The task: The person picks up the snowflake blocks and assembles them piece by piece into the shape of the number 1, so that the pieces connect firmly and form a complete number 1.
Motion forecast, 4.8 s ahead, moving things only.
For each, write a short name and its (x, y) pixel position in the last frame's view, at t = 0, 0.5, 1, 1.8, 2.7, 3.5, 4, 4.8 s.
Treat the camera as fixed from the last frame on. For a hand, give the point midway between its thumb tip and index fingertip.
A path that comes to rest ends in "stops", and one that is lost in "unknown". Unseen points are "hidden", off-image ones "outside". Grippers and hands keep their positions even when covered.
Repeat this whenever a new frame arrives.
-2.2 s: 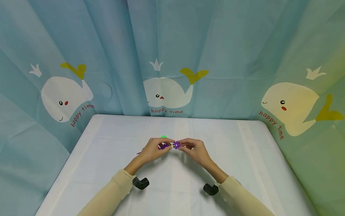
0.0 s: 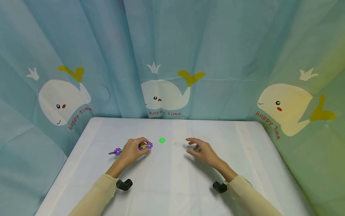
multicolored snowflake block chain: (132, 149) (130, 149) (129, 150) (127, 151) (132, 148) (136, 147) (138, 146) (146, 146)
purple snowflake block: (149, 145) (147, 146) (147, 146) (145, 148) (150, 146) (154, 145) (156, 145) (164, 145)
green snowflake block: (162, 140) (162, 140) (162, 140) (162, 140) (173, 138) (188, 142) (187, 142) (179, 144)
left hand: (156, 146) (155, 147) (153, 147) (152, 149) (157, 146) (160, 146) (162, 147) (171, 147)
right hand: (193, 146) (185, 143) (170, 139) (168, 140) (179, 139) (195, 142) (194, 142) (186, 144)

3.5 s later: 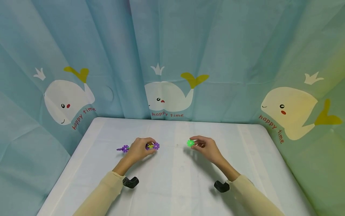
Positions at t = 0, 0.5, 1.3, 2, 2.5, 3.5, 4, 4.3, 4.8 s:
multicolored snowflake block chain: (139, 148) (140, 147) (149, 147) (151, 148) (152, 150) (152, 151) (154, 152) (165, 148) (159, 156)
purple snowflake block: (156, 146) (158, 147) (167, 146) (169, 148) (169, 149) (170, 150) (171, 150) (173, 147) (175, 146)
green snowflake block: (191, 143) (190, 143) (182, 145) (176, 147) (176, 149) (176, 149) (177, 149) (178, 145) (180, 143)
left hand: (163, 148) (165, 148) (173, 148) (176, 149) (176, 151) (177, 152) (178, 152) (180, 150) (180, 148)
right hand: (197, 143) (196, 144) (188, 145) (183, 147) (182, 149) (183, 151) (183, 150) (185, 146) (186, 143)

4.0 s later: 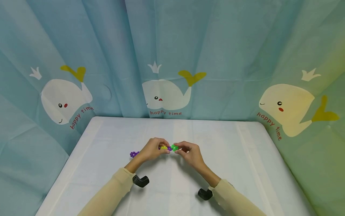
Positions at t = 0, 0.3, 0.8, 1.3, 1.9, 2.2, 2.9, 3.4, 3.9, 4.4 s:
multicolored snowflake block chain: (152, 151) (163, 147) (158, 155) (161, 159) (169, 157) (174, 156) (180, 153) stops
purple snowflake block: (169, 148) (171, 145) (174, 144) (174, 146) (178, 142) (180, 139) (182, 137) (181, 138) stops
green snowflake block: (175, 148) (176, 144) (178, 141) (178, 142) (181, 137) (182, 134) (182, 133) (181, 134) stops
left hand: (177, 150) (178, 148) (178, 146) (179, 152) (183, 148) (186, 145) (189, 143) (189, 144) stops
right hand: (181, 148) (183, 145) (185, 142) (185, 142) (188, 138) (189, 134) (190, 132) (189, 134) stops

